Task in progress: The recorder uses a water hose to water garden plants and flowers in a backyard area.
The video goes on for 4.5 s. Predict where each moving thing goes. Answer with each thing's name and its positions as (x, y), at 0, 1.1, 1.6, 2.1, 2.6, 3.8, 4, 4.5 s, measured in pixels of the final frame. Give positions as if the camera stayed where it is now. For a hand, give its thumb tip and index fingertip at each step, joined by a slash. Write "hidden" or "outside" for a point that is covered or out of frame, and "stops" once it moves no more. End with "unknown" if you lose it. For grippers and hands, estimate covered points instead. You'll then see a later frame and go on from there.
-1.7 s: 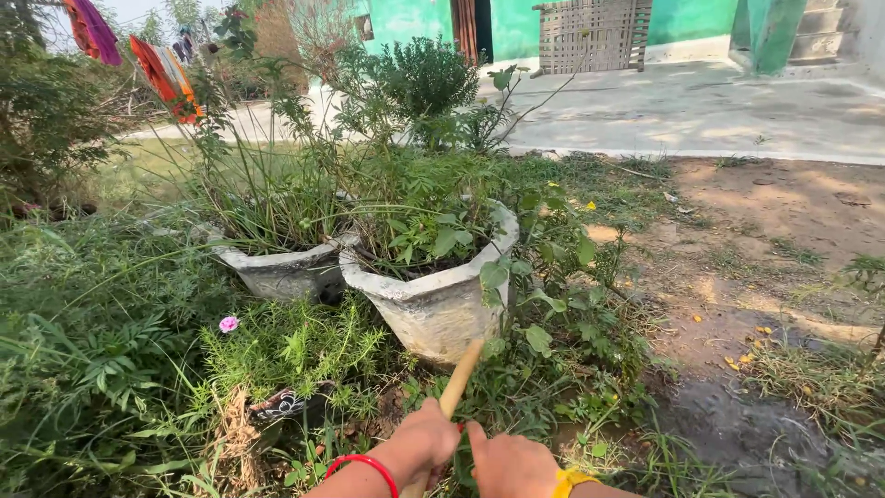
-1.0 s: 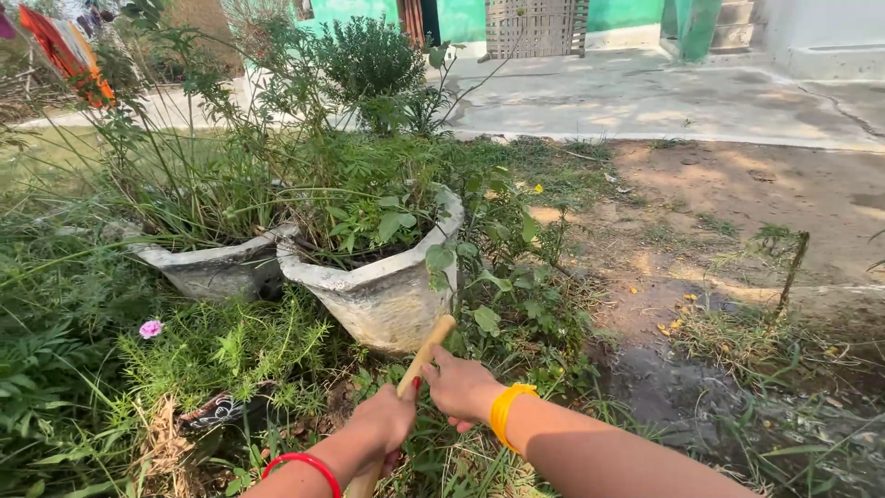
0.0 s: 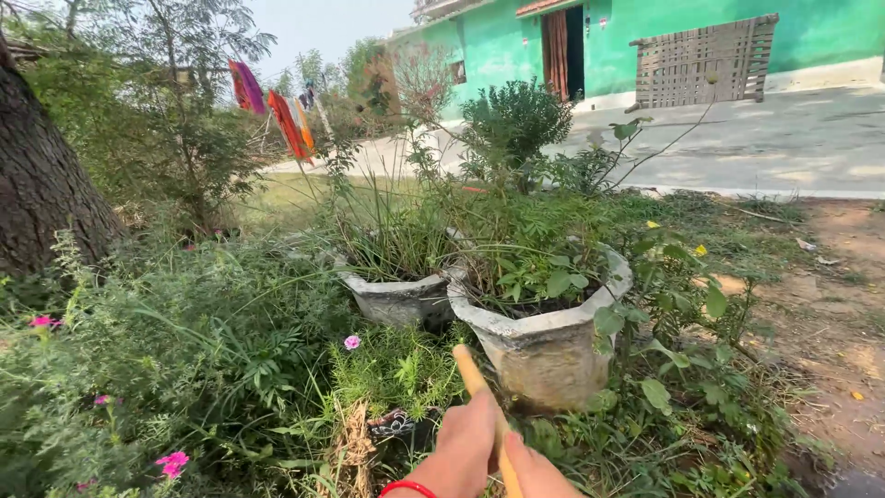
yellow garden hose: (492, 415) (469, 414) (459, 432) (502, 478) (514, 477) (502, 412) (486, 406) (490, 436)
left hand: (488, 393)/(492, 427) (440, 370)/(443, 380) (423, 376)/(435, 384) (440, 365)/(450, 376) (432, 379)/(448, 391) (443, 351)/(459, 370) (442, 361)/(457, 391) (449, 450)/(428, 398)

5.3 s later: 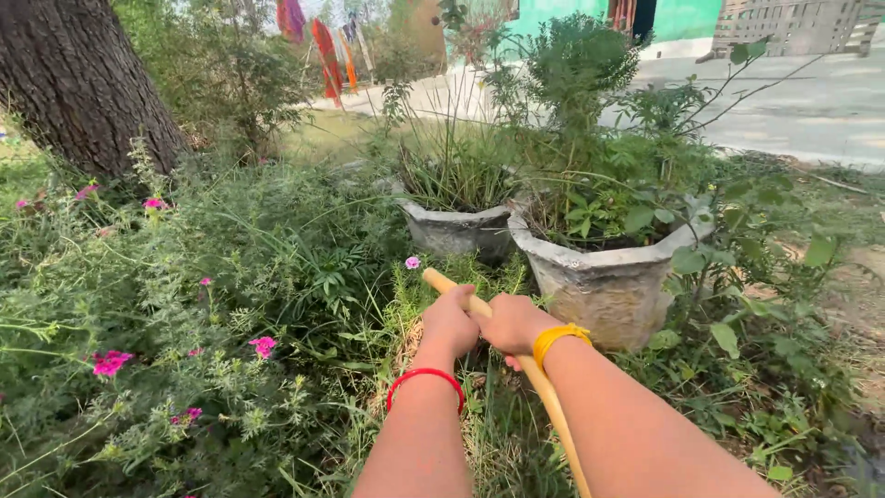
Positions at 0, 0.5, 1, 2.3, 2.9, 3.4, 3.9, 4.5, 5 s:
yellow garden hose: (528, 362) (533, 363) (498, 388) (491, 401) (518, 398) (515, 405) stops
left hand: (473, 321)/(470, 289) (444, 337)/(449, 274) (436, 337)/(445, 305) (446, 325)/(450, 311) (427, 319)/(439, 301) (435, 325)/(448, 297) (441, 329)/(449, 297) (440, 330)/(453, 301) (435, 333)/(452, 304)
right hand: (476, 318)/(495, 335) (470, 313)/(498, 332) (444, 343)/(468, 357) (453, 363)/(450, 355) (441, 312)/(449, 342) (447, 316)/(456, 339) (449, 322)/(460, 341) (450, 323)/(461, 348) (448, 335)/(461, 353)

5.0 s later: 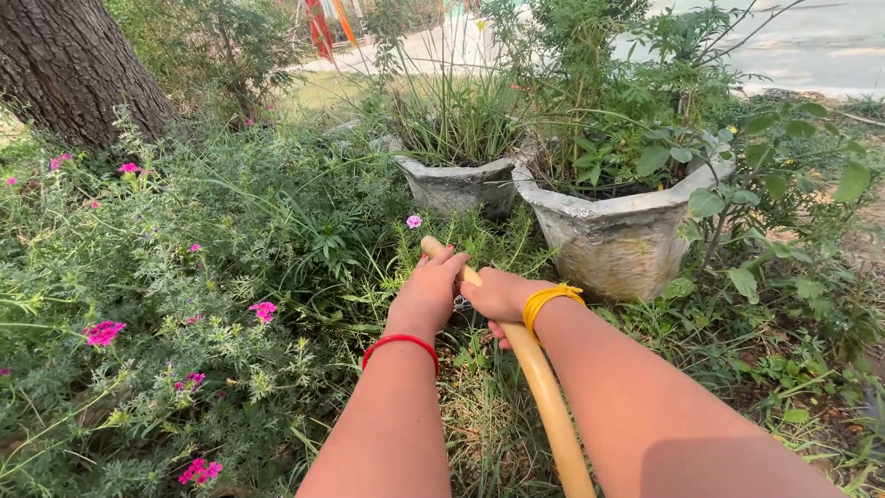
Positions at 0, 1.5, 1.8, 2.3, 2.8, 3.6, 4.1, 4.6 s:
yellow garden hose: (531, 357) (517, 372) (512, 361) stops
left hand: (448, 287)/(464, 256) (446, 287)/(460, 260) (449, 288)/(460, 261) (447, 294)/(461, 265) (448, 293)/(461, 267) (455, 303)/(464, 268) (459, 317)/(465, 271) (455, 310)/(468, 270)
right hand: (459, 287)/(474, 304) (455, 293)/(471, 302) (458, 295)/(468, 306) (454, 295)/(468, 310) (454, 298)/(467, 313) (461, 301)/(470, 310) (462, 301)/(468, 313) (467, 306)/(471, 313)

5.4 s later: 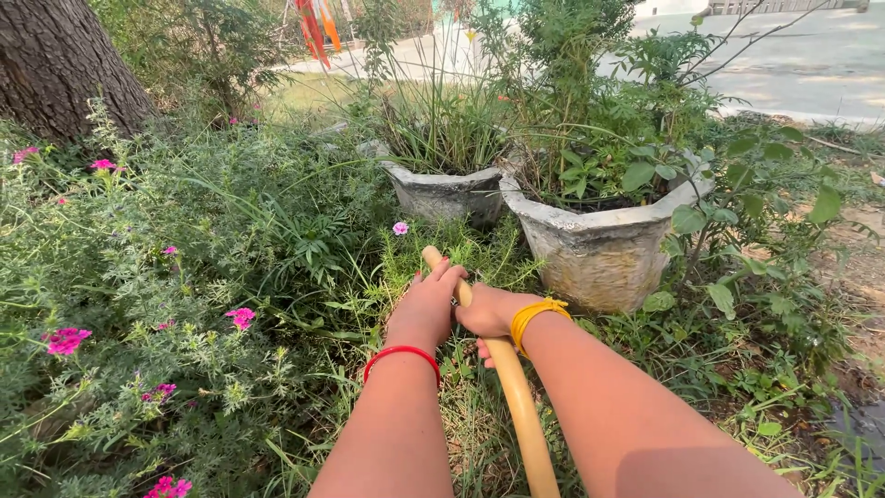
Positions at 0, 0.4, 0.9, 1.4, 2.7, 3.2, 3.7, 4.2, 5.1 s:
yellow garden hose: (509, 367) (510, 367) (510, 365) (511, 365) (509, 368) (508, 368) (512, 368) (532, 305) (508, 291)
left hand: (445, 317)/(463, 276) (446, 317)/(463, 277) (443, 319)/(465, 276) (444, 319)/(465, 274) (448, 318)/(464, 277) (448, 315)/(465, 274) (451, 317)/(468, 274) (350, 334)/(369, 274) (320, 344)/(332, 324)
right hand: (461, 315)/(465, 319) (461, 316)/(466, 319) (459, 313)/(467, 317) (459, 315)/(468, 317) (462, 318)/(469, 313) (463, 317)/(471, 315) (465, 317)/(472, 320) (485, 288)/(503, 286) (468, 286)/(481, 280)

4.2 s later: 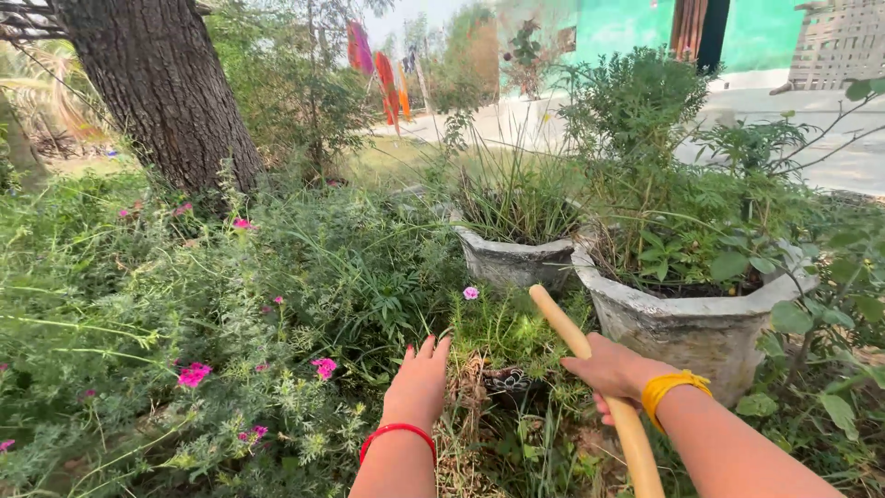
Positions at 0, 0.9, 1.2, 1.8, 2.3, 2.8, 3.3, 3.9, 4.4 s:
yellow garden hose: (613, 387) (586, 369) (595, 383) (583, 390) (579, 391) (599, 402) (619, 340) (658, 336) (642, 351)
left hand: (424, 393)/(447, 335) (395, 399)/(407, 380) (391, 402)/(407, 382) (437, 377)/(457, 347) (427, 402)/(455, 367) (374, 405)/(404, 383) (428, 394)/(452, 381) (655, 360)/(638, 331) (651, 364)/(640, 348)
right hand: (563, 363)/(581, 363) (545, 359)/(558, 354) (546, 361)/(561, 357) (530, 358)/(546, 353) (530, 359)/(545, 353) (540, 350)/(560, 358) (599, 321)/(616, 329) (644, 307)/(656, 320) (633, 310)/(677, 274)

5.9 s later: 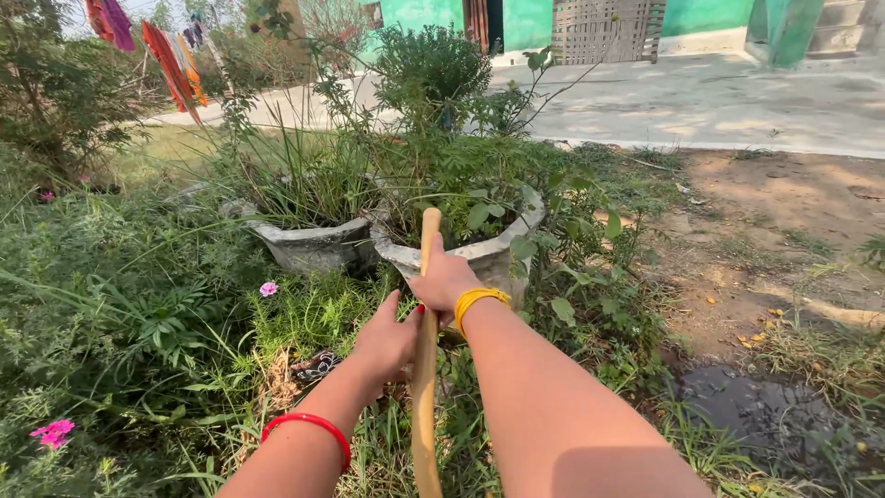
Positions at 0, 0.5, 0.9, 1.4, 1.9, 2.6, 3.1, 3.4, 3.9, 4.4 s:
yellow garden hose: (426, 353) (446, 357) (448, 356) (446, 362) (446, 359) (440, 365) (441, 369) (439, 373) stops
right hand: (414, 283)/(441, 237) (442, 275)/(472, 227) (443, 277)/(473, 230) (429, 278)/(460, 230) (429, 276)/(462, 227) (431, 282)/(459, 237) (431, 284)/(459, 240) (429, 287)/(460, 242) stops

